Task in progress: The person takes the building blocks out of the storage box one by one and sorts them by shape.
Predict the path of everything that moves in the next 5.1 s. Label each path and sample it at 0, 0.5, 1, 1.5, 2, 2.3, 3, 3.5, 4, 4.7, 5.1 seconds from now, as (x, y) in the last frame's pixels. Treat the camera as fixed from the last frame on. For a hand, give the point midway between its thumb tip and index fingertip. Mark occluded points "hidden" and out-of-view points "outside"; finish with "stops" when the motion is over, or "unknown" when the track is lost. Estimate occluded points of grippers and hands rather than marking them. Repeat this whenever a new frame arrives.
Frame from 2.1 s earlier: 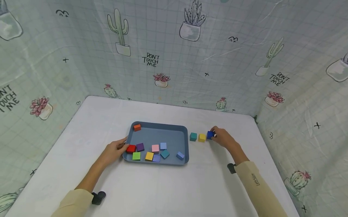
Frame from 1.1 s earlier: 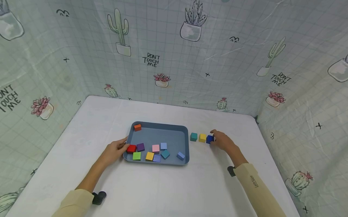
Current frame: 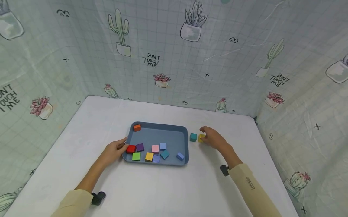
right hand: (199, 136) (196, 135) (190, 136) (184, 136) (182, 138) (180, 138) (173, 138) (169, 138) (162, 141) (156, 146) (153, 148)

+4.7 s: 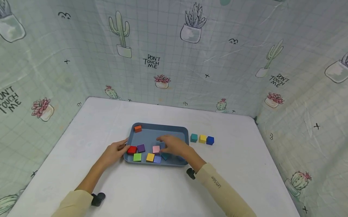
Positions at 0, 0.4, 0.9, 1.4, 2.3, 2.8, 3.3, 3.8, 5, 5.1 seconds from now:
pink cube: (156, 149) (156, 149) (156, 149) (156, 149) (156, 150) (157, 150) (160, 149) (162, 148) (173, 145) (174, 145)
right hand: (157, 147) (154, 149) (153, 150) (154, 151) (155, 151) (155, 151) (158, 151) (160, 150) (172, 147) (173, 146)

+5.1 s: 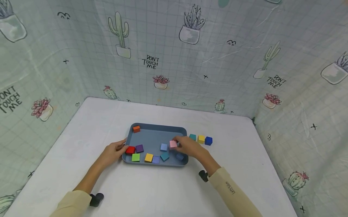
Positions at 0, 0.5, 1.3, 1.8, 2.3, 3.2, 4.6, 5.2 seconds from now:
pink cube: (173, 145) (175, 144) (182, 139) (186, 138) (191, 138) (198, 136) (212, 137) (218, 138)
right hand: (171, 146) (174, 146) (181, 141) (185, 140) (189, 139) (197, 138) (211, 139) (217, 139)

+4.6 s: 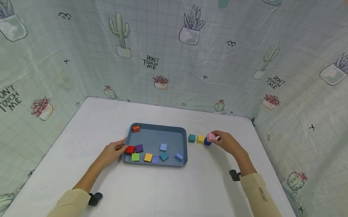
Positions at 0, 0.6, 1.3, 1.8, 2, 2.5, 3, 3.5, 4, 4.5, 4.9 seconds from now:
right hand: (211, 139) (217, 139) (215, 142) (214, 143) (214, 144) (213, 143) (216, 142) (214, 138) (205, 134) (198, 134) (192, 134)

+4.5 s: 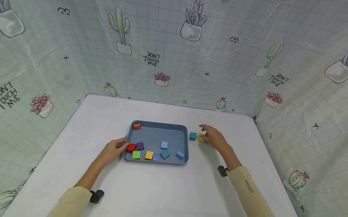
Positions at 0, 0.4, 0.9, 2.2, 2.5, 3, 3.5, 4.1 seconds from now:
right hand: (199, 132) (193, 133) (186, 134) (173, 140) (169, 142) (163, 145) (158, 150) (153, 154)

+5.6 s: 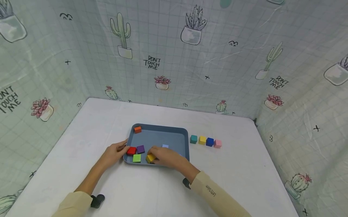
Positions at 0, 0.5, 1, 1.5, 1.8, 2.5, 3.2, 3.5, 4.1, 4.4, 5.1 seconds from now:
yellow cube: (150, 158) (152, 156) (153, 153) (154, 152) (156, 150) (160, 149) (165, 149) (168, 148) (173, 145) (175, 145) (178, 144)
right hand: (148, 160) (149, 157) (152, 154) (154, 153) (156, 151) (159, 151) (164, 150) (167, 149) (172, 146) (174, 146) (178, 145)

